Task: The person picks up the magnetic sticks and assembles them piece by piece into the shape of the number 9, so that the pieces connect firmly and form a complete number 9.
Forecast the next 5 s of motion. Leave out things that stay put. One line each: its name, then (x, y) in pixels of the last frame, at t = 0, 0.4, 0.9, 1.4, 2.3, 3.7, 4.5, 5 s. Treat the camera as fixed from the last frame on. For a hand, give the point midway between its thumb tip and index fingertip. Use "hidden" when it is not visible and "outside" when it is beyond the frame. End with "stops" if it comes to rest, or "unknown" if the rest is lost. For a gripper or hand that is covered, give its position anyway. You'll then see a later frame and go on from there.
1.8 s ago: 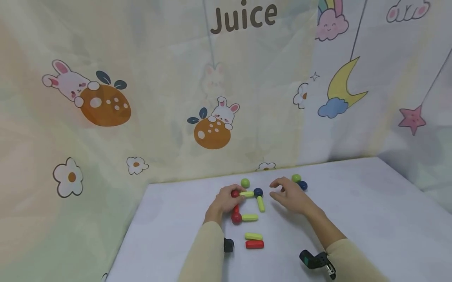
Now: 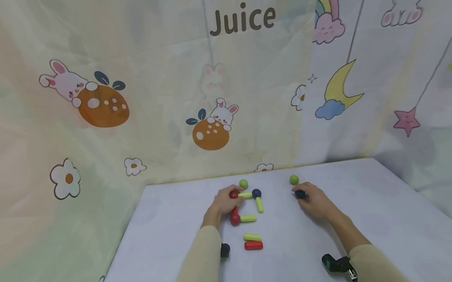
dark blue magnetic ball: (300, 194) (291, 202) (284, 206) (278, 210) (267, 219) (263, 217) stops
left hand: (245, 195) (246, 191) (248, 207) (251, 223) (249, 222) (251, 223) (252, 223) (250, 218)
right hand: (298, 196) (289, 204) (283, 209) (276, 214) (266, 222) (263, 205) stops

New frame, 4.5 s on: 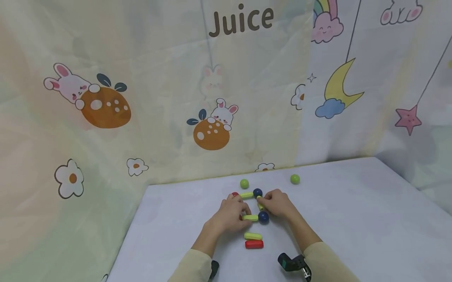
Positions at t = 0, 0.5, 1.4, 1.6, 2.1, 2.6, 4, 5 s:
yellow-green magnetic stick: (253, 237) (253, 237) (253, 237) (253, 237) (253, 237) (253, 237) (252, 240) (266, 225)
left hand: (252, 222) (250, 217) (244, 213) stops
right hand: (263, 205) (263, 206) (263, 204) (266, 202) (267, 205) (260, 219) (249, 245) (265, 220)

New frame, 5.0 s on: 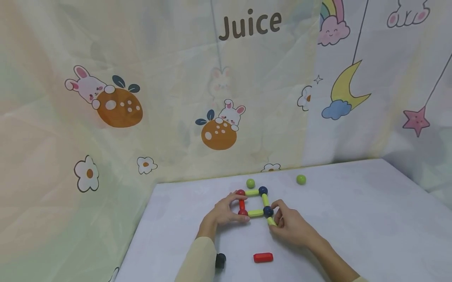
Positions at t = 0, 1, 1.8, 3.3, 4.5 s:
green magnetic ball: (301, 179) (301, 179) hidden (302, 187) (297, 214)
left hand: (249, 210) (249, 209) (249, 209) (265, 215) (273, 226)
right hand: (272, 219) (271, 219) (290, 188) (302, 189) (297, 216)

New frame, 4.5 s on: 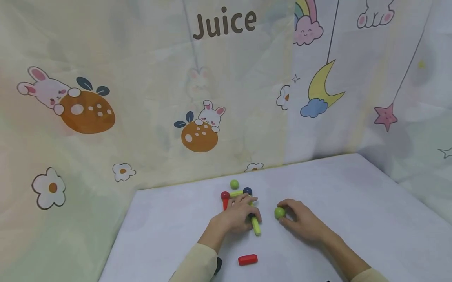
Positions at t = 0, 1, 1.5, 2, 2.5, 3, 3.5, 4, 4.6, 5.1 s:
green magnetic ball: (280, 212) (265, 236) (261, 238) (260, 238) (259, 238) stops
red magnetic stick: (248, 259) (248, 259) (248, 259) (248, 259) (248, 259) (248, 259) (248, 259) (247, 259) (245, 249) (245, 242)
left hand: (258, 226) (257, 225) (257, 225) (254, 220) (243, 218) (239, 235) (247, 257) (249, 263) (245, 253) (246, 247)
right hand: (281, 215) (268, 239) (264, 243) (263, 242) (257, 233) (253, 230) (254, 227) stops

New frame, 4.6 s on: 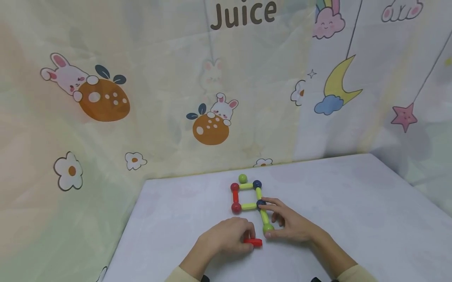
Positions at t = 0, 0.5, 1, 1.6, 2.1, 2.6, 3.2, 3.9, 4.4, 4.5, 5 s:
red magnetic stick: (254, 243) (253, 236) (256, 233) (255, 232) (254, 234) (254, 234) (254, 235) (253, 235) (254, 234) (254, 234) (254, 230)
green magnetic ball: (243, 179) (243, 179) (243, 179) (243, 179) (243, 179) (243, 179) (243, 179) (242, 178) (239, 176) (239, 176) (233, 188)
left hand: (253, 247) (254, 241) (256, 237) (255, 237) (251, 221) (243, 186) (247, 178) (248, 179) (246, 176) (244, 177) (237, 187)
right hand: (264, 221) (264, 221) (265, 222) (263, 223) (259, 223) (253, 231) (252, 238) (252, 239) (252, 240) (251, 239) (253, 236)

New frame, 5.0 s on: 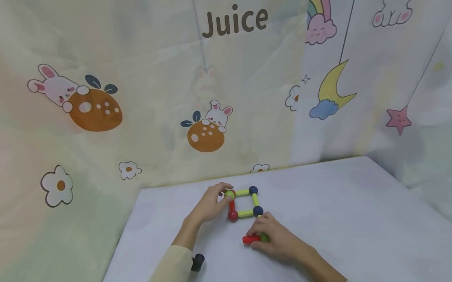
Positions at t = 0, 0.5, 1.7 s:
green magnetic ball: (230, 195) (229, 216) (232, 238)
left hand: (233, 195) (235, 217) (236, 237)

